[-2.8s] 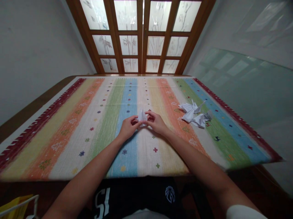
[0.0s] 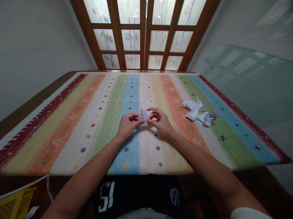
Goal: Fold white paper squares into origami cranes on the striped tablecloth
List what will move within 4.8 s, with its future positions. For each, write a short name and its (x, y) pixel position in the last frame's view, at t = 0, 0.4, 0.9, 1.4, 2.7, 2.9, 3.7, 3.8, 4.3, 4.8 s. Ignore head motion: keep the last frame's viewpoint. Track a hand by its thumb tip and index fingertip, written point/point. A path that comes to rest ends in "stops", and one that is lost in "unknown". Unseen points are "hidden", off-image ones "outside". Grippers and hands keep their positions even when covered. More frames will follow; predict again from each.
left hand: (145, 120)/(142, 117) (147, 122)/(143, 119) (148, 125)/(145, 122) (147, 126)/(146, 123) (148, 122)/(147, 120) (143, 117)/(142, 122) (139, 115)/(135, 112) (137, 111)/(134, 113) (140, 114)/(133, 118) (142, 117)/(141, 117)
right hand: (145, 122)/(146, 111) (146, 120)/(143, 109) (148, 116)/(148, 116) (148, 117)/(149, 118) (146, 117)/(150, 119) (147, 119)/(150, 115) (146, 117)/(147, 117) (146, 117)/(146, 118) (148, 114)/(147, 115) (150, 115)/(150, 113)

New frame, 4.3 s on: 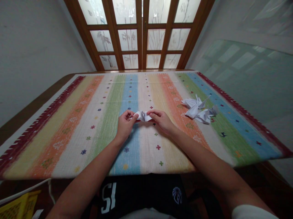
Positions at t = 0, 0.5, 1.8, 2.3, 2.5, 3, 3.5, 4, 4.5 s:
white paper crane: (143, 116) (145, 115) (145, 109) (145, 111) (145, 115) (195, 106) (205, 109) (208, 110) (208, 110)
left hand: (139, 114)/(132, 118) (141, 117)/(140, 117) (134, 108)/(132, 106) (133, 109)/(133, 103) (135, 110)/(135, 106) (142, 123)/(144, 122) (142, 126)/(144, 123) (144, 134)/(144, 122) (139, 141)/(141, 121)
right hand: (147, 114)/(146, 115) (149, 114)/(149, 112) (155, 106)/(155, 103) (156, 107)/(155, 104) (152, 111)/(152, 109) (207, 99)/(201, 96) (214, 98)/(214, 92) (150, 145)/(145, 121) (151, 140)/(145, 122)

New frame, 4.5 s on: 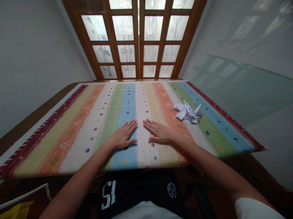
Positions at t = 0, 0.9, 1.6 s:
right hand: (148, 141)/(142, 125) (148, 146)/(142, 126) (178, 109)/(191, 99)

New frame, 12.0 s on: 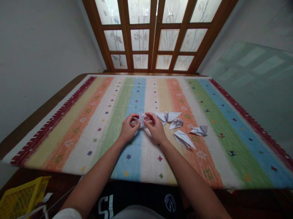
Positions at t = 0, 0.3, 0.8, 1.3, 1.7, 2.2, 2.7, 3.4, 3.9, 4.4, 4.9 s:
white paper crane: (141, 120) (144, 122) (143, 123) (144, 127) (144, 125) (136, 124) (140, 129) (144, 121) (143, 123) (142, 122) (143, 124)
left hand: (140, 123)/(140, 118) (145, 127)/(143, 121) (145, 126)/(142, 122) (146, 127)/(140, 124) (140, 119)/(135, 122) (129, 112)/(127, 117) (143, 125)/(139, 129) (146, 126)/(138, 117) (145, 123)/(142, 122) (142, 121)/(142, 122) (145, 124)/(138, 122)
right hand: (143, 121)/(144, 114) (145, 120)/(145, 119) (144, 121)/(143, 120) (144, 121)/(145, 122) (152, 116)/(153, 117) (141, 127)/(144, 125) (144, 120)/(144, 121) (146, 119)/(150, 116) (145, 119)/(146, 118) (145, 121)/(149, 116) (143, 123)/(142, 121)

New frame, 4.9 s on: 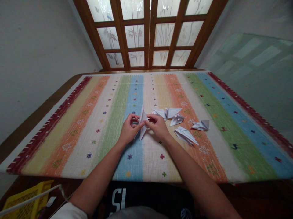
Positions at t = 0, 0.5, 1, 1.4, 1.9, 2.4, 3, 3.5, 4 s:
left hand: (144, 123)/(138, 121) (137, 121)/(139, 120) (136, 119)/(139, 119) (136, 119)/(139, 117) (137, 116)/(137, 117) (147, 127)/(140, 122) (139, 121)/(138, 116) (140, 119)/(136, 119) (140, 121)/(134, 110)
right hand: (142, 121)/(142, 119) (142, 121)/(143, 116) (146, 121)/(143, 117) (147, 117)/(147, 113) (145, 117)/(147, 113) (146, 117)/(147, 116) (145, 119)/(144, 111) (146, 117)/(149, 113) (149, 115)/(149, 109)

